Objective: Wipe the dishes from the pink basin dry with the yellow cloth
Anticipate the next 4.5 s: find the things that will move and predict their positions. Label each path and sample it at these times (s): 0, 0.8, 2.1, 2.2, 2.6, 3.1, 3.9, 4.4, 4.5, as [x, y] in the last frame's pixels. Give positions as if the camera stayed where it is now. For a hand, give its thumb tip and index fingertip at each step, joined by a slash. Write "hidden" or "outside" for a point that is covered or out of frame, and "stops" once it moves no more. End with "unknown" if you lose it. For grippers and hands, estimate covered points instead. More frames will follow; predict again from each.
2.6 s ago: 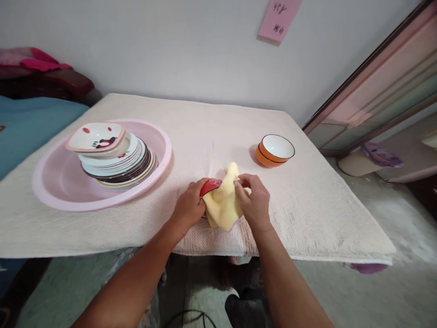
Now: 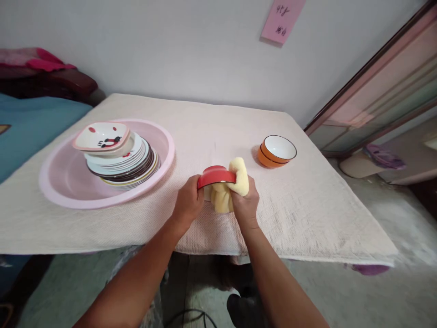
yellow cloth: [227, 190] [225, 193] [227, 192] [222, 195] [231, 192] [225, 194] [230, 184] [218, 201] [220, 201]
left hand: [203, 186]/[206, 181] [204, 182]/[207, 178] [204, 184]/[207, 182] [202, 181]/[205, 179] [212, 186]/[211, 181] [210, 186]/[212, 182] [219, 197]/[214, 179] [208, 193]/[206, 175] [209, 192]/[208, 175]
right hand: [230, 185]/[239, 173] [230, 185]/[239, 173] [228, 186]/[239, 174] [226, 186]/[236, 174] [236, 184]/[241, 177] [228, 185]/[228, 180] [225, 189]/[229, 179] [225, 202]/[218, 193] [226, 203]/[219, 195]

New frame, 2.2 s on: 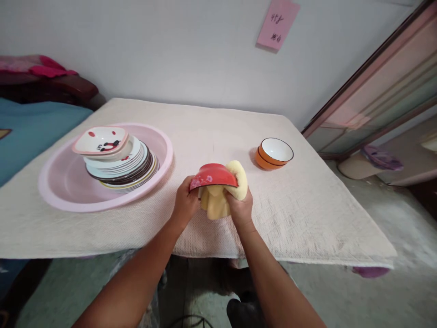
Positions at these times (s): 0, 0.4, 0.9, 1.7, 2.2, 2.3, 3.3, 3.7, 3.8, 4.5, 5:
red floral bowl with white inside: [214, 178] [222, 176] [221, 174] [222, 183] [222, 182] [222, 183] [217, 180] [212, 183] [212, 193] [211, 178] [205, 171]
yellow cloth: [221, 197] [229, 194] [223, 196] [229, 186] [217, 203] [218, 203] [213, 208] [238, 206] [253, 188] [233, 200] [223, 207]
left hand: [201, 183]/[204, 181] [210, 188]/[210, 184] [208, 188]/[211, 185] [217, 200]/[213, 181] [206, 195]/[204, 177] [207, 194]/[207, 178] [200, 191]/[200, 172] [195, 185]/[200, 167] [202, 188]/[207, 172] [202, 186]/[204, 181] [202, 182]/[203, 182]
right hand: [224, 188]/[234, 176] [234, 187]/[239, 180] [227, 187]/[226, 182] [224, 191]/[227, 182] [223, 204]/[217, 195] [224, 205]/[218, 197] [214, 202]/[211, 193] [244, 195]/[244, 186] [259, 184]/[263, 177] [240, 191]/[238, 185] [233, 198]/[229, 196]

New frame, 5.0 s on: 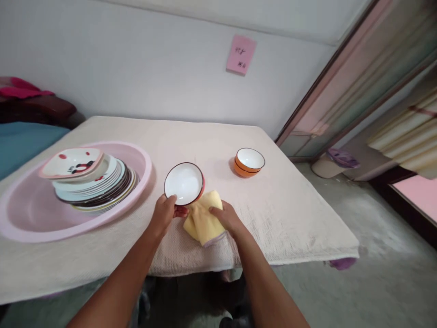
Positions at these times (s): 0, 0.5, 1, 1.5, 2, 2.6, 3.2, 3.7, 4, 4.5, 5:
red floral bowl with white inside: [184, 185] [236, 151] [253, 148] [254, 155] stops
yellow cloth: [205, 219] [205, 218] [205, 220] [206, 219] [214, 204] [185, 215] [170, 213] [185, 213] [191, 210] [186, 231] [172, 223]
left hand: [182, 196]/[183, 195] [223, 162]/[226, 165] [244, 151]/[243, 153] [249, 151]/[244, 154] [201, 180]/[200, 178] [178, 209]/[173, 208] [161, 201]/[160, 196] [175, 212]/[184, 204] [177, 220]/[190, 206] [182, 213]/[178, 200] [164, 199]/[159, 199]
right hand: [214, 209]/[211, 206] [214, 210]/[212, 208] [214, 211]/[213, 208] [215, 211]/[214, 208] [222, 197]/[218, 197] [190, 203]/[190, 204] [201, 199]/[203, 195] [195, 204]/[191, 203] [204, 197]/[195, 199] [198, 200]/[183, 212] [186, 214]/[175, 211]

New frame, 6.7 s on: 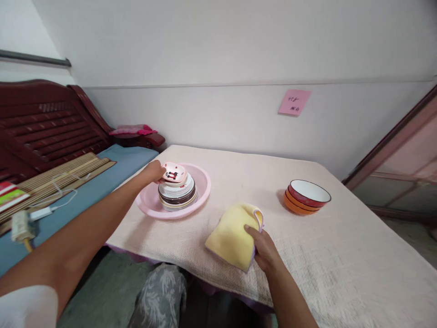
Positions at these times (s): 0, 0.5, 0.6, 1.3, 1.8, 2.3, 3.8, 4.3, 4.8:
yellow cloth: [235, 235] [240, 234] [242, 231] [266, 233] [251, 228] [254, 232] [237, 226] [253, 226] [249, 233]
pink-rimmed square cartoon dish: [173, 174] [185, 168] [204, 186] [240, 217] [241, 221] [239, 216] [230, 218] [233, 219] [238, 225]
left hand: [165, 171]/[164, 175] [177, 169]/[177, 166] [197, 184]/[197, 178] [237, 221]/[236, 214] [245, 232]/[249, 212] [241, 221]/[244, 207] [235, 207]/[241, 213] [232, 205]/[239, 210] [242, 215]/[246, 219]
right hand: [244, 226]/[241, 223] [248, 224]/[246, 221] [252, 223]/[250, 220] [274, 224]/[268, 221] [249, 225]/[246, 222] [253, 233]/[252, 233] [242, 240]/[236, 228] [255, 225]/[253, 220] [246, 228]/[244, 230]

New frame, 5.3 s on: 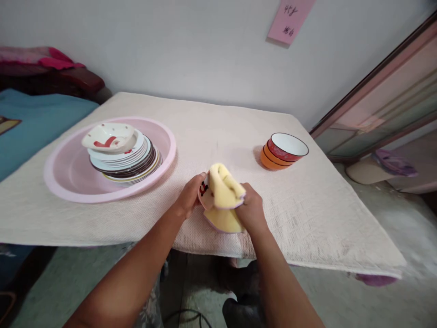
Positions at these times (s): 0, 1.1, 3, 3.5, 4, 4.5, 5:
yellow cloth: [224, 198] [228, 196] [219, 194] [240, 194] [246, 188] [235, 185] [241, 181]
pink-rimmed square cartoon dish: [206, 192] [209, 201] [209, 181] [209, 186] [218, 194] [215, 186] [225, 181]
left hand: [205, 174]/[213, 181] [218, 183]/[219, 177] [212, 179]/[218, 180] [204, 174]/[211, 180] [218, 187]/[219, 188] [213, 183]/[215, 177] [214, 180]/[213, 171]
right hand: [232, 196]/[228, 193] [226, 191]/[223, 185] [219, 201]/[213, 196] [244, 196]/[242, 193] [245, 192]/[243, 186] [227, 187]/[227, 180] [235, 179]/[235, 175]

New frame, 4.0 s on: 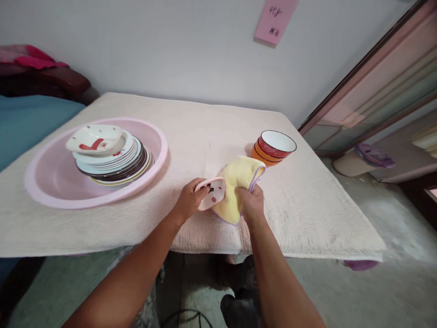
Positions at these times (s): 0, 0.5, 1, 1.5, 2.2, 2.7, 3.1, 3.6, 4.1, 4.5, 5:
yellow cloth: [238, 186] [227, 183] [232, 179] [224, 186] [227, 183] [232, 176] [222, 176] [226, 176] [237, 170] [223, 176] [229, 182]
pink-rimmed square cartoon dish: [210, 193] [207, 185] [218, 180] [211, 175] [209, 174] [216, 177] [201, 171] [210, 180] [211, 184] [213, 189] [203, 178]
left hand: [210, 186]/[212, 187] [205, 182]/[207, 177] [206, 180]/[205, 170] [208, 173]/[209, 177] [206, 173]/[205, 174] [205, 177]/[203, 173] [203, 173]/[201, 172] [212, 185]/[212, 184] [202, 180]/[204, 179] [202, 180]/[209, 175] [197, 177]/[196, 177]
right hand: [238, 189]/[235, 184] [219, 186]/[219, 178] [227, 178]/[227, 174] [218, 180]/[216, 177] [220, 180]/[219, 175] [229, 178]/[229, 179] [211, 183]/[213, 172] [222, 186]/[217, 177] [235, 180]/[232, 171] [227, 186]/[220, 178] [229, 183]/[223, 177]

